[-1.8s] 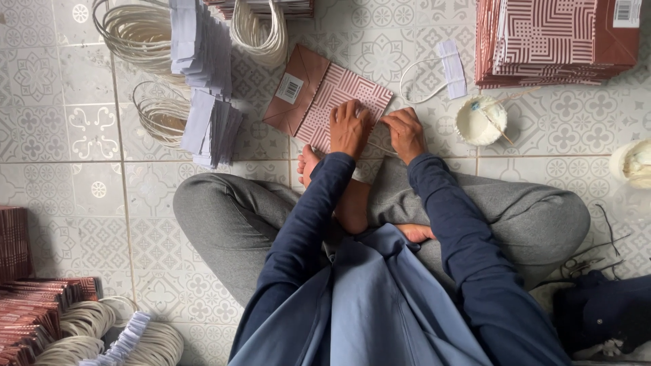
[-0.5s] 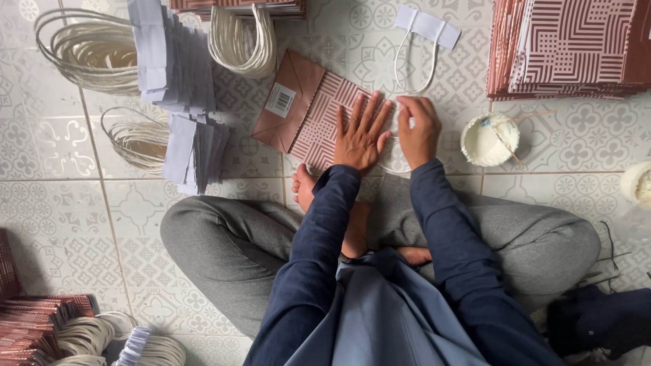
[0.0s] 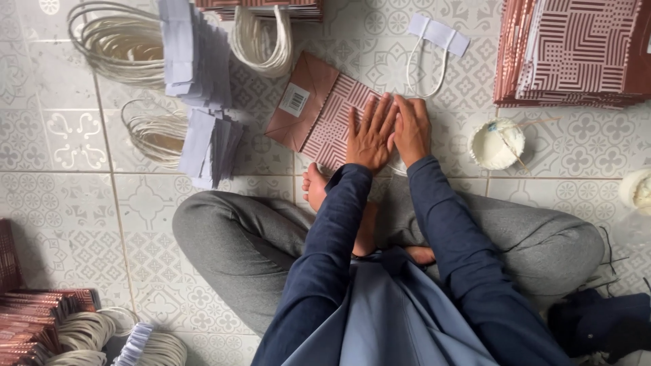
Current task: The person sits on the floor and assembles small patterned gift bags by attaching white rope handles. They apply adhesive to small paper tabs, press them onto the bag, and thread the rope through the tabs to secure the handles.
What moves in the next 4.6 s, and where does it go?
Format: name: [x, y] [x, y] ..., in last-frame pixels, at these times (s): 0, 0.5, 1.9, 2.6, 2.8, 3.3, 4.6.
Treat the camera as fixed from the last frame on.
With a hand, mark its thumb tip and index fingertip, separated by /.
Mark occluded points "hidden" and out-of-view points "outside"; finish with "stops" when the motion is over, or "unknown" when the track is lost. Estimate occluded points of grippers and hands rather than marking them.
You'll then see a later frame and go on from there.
copper patterned gift bag: [331, 115] [332, 113] [346, 109] [346, 104] [349, 104] [351, 106] [354, 107]
white rope handle with paper tab: [398, 169] [398, 169] [398, 169] [397, 138] [396, 135] [397, 139] [412, 156]
white rope handle with paper tab: [431, 54] [431, 54] [504, 36] [453, 148] [400, 157] [400, 138] [396, 146]
left hand: [398, 135]/[400, 105] [397, 130]/[398, 101] [386, 159]/[375, 124] [369, 145]/[371, 123] [368, 143]/[370, 124] [366, 145]/[371, 127] [373, 170]/[375, 132]
right hand: [399, 113]/[396, 96] [410, 108]/[406, 100] [491, 94]/[498, 71] [485, 167]/[484, 157] [430, 163]/[425, 159] [434, 139]/[428, 135] [421, 141]/[419, 139]

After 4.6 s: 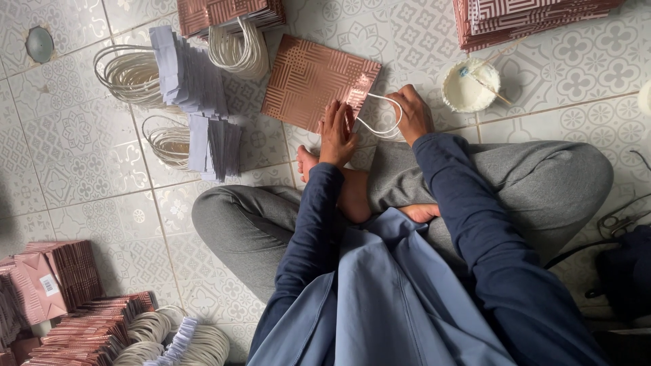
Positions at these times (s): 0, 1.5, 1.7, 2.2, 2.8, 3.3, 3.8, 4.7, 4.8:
left hand: [354, 139]/[346, 103] [354, 139]/[349, 104] [354, 138]/[349, 104] [365, 78]/[361, 55] [364, 72]/[363, 50] [365, 73]/[363, 51] [367, 72]/[362, 48] [378, 52]/[369, 34] [380, 53]/[370, 32]
right hand: [389, 100]/[388, 100] [393, 101]/[386, 100] [393, 102]/[386, 100] [395, 98]/[387, 98] [391, 93]/[394, 97] [391, 82]/[404, 95] [391, 94]/[385, 84] [388, 107]/[391, 96] [388, 107]/[392, 94]

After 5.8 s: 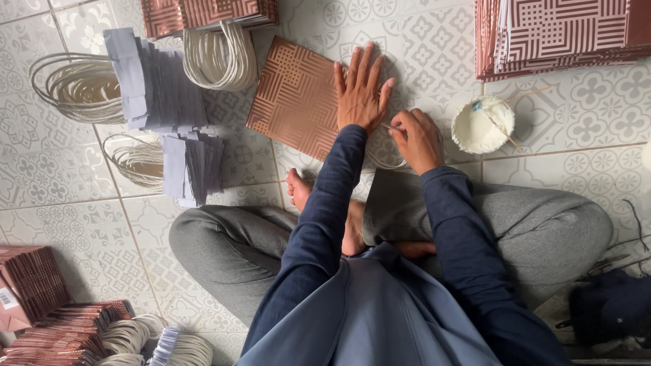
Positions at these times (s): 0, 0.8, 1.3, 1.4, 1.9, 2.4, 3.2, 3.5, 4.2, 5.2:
copper patterned gift bag: [310, 101] [311, 102] [311, 102] [312, 102] [313, 102] [313, 103] [316, 98] [316, 100] [319, 95] [355, 45]
white rope handle with paper tab: [388, 147] [387, 147] [388, 147] [388, 147] [388, 147] [388, 149] [392, 144] [390, 145] [388, 148] [383, 183]
white rope handle with paper tab: [388, 149] [387, 149] [388, 149] [388, 149] [388, 149] [388, 151] [392, 146] [390, 148] [388, 150] [384, 185]
left hand: [392, 82]/[383, 56] [393, 81]/[383, 54] [392, 81]/[383, 54] [392, 80]/[383, 53] [391, 82]/[383, 54] [393, 83]/[384, 55] [385, 110]/[379, 80] [385, 113]/[380, 83] [340, 117]/[312, 93] [316, 152]/[282, 128]
right hand: [394, 131]/[397, 129] [393, 131]/[396, 129] [394, 130]/[397, 129] [394, 131]/[397, 129] [394, 131]/[396, 130] [394, 132]/[397, 131] [396, 131]/[399, 124] [395, 133]/[395, 121] [379, 106]/[386, 79] [431, 109]/[444, 71]

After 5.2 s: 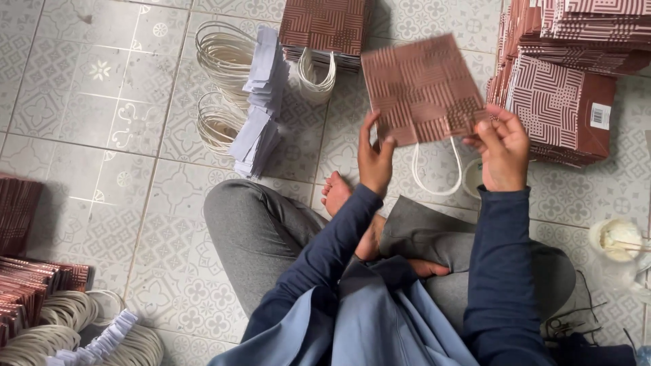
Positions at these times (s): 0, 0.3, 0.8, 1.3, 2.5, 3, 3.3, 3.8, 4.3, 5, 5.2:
copper patterned gift bag: [423, 89] [366, 25] [324, 17] [325, 12] [320, 28] stops
white rope handle with paper tab: [436, 167] [357, 88] [317, 70] [318, 68] hidden hidden hidden hidden hidden hidden hidden
white rope handle with paper tab: [436, 169] [357, 90] [317, 71] [318, 70] hidden hidden hidden hidden hidden hidden hidden
copper patterned gift bag: [560, 107] [560, 107] [560, 107] [560, 107] [560, 110] [577, 108] [585, 106] [383, 139] [362, 129] [357, 127] [357, 127]
left hand: [391, 137]/[377, 112] [318, 55]/[320, 12] [303, 39]/[305, 34] [302, 34]/[310, 19] [513, 138]/[519, 107] [518, 139]/[522, 107] [499, 98]/[506, 57] [363, 170]/[360, 148] [355, 169]/[356, 157] [261, 140]/[246, 127] [257, 154]/[221, 140]
right hand: [481, 122]/[490, 104] [402, 55]/[417, 32] [350, 45]/[360, 33] [359, 44]/[369, 33] [595, 143]/[620, 139] [614, 138]/[624, 131] [633, 141]/outside [412, 101]/[413, 83] [349, 138]/[356, 117] [300, 131]/[297, 115] [259, 122]/[260, 101]

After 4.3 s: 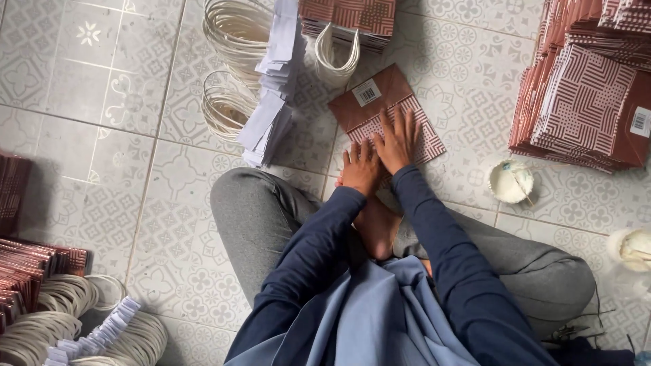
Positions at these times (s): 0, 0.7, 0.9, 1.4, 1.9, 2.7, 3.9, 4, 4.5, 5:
white rope handle with paper tab: hidden hidden [252, 118] [249, 114] [253, 112] [420, 163] [422, 165] stops
white rope handle with paper tab: hidden hidden hidden hidden [258, 117] [425, 173] [437, 174] stops
thin glue brush: [520, 185] [520, 185] [520, 185] [520, 185] [520, 185] [520, 185] [520, 185] [515, 182] [529, 169] [523, 169]
left hand: [376, 163]/[377, 150] [281, 132]/[266, 117] [276, 146]/[237, 129] [265, 146]/[242, 133] [264, 142]/[240, 127] [422, 180]/[422, 177] [422, 177]/[430, 180] [423, 175]/[430, 182] [422, 174]/[432, 175] [426, 173]/[436, 169]
right hand: [373, 130]/[383, 107] [323, 122]/[320, 104] [280, 111]/[281, 87] [270, 108]/[270, 91] [277, 102]/[282, 86] [449, 164]/[456, 151] [533, 190]/[543, 183] [522, 197]/[531, 191] [535, 175]/[536, 167] [528, 174]/[529, 168]

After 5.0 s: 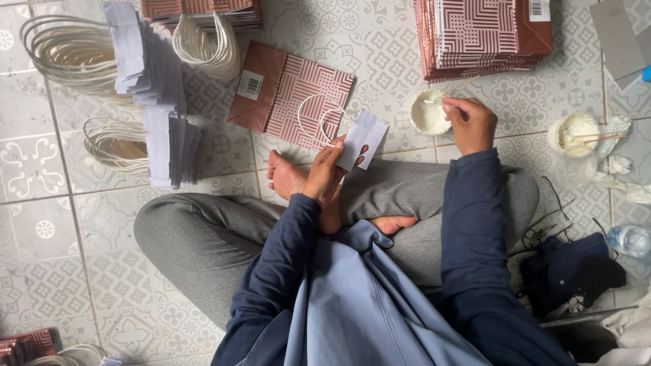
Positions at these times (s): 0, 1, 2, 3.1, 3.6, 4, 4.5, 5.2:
white rope handle with paper tab: [341, 132] [326, 127] [320, 124] [318, 125] [324, 125] [321, 125] [332, 128] [400, 60]
thin glue brush: [439, 102] [357, 149] [348, 146] [352, 148] [371, 118] [355, 147] [381, 136] [446, 111]
left hand: [340, 141]/[352, 133] [324, 136]/[335, 122] [320, 133]/[331, 116] [318, 134]/[331, 118] [324, 137]/[337, 122] [320, 136]/[332, 120] [332, 138]/[341, 125] [381, 100]/[370, 89]
right hand: [445, 106]/[444, 99] [358, 155]/[353, 156] [361, 146]/[354, 146] [358, 158]/[353, 161] [386, 123]/[380, 122] [368, 150]/[363, 152] [386, 135]/[382, 135] [447, 107]/[445, 105]

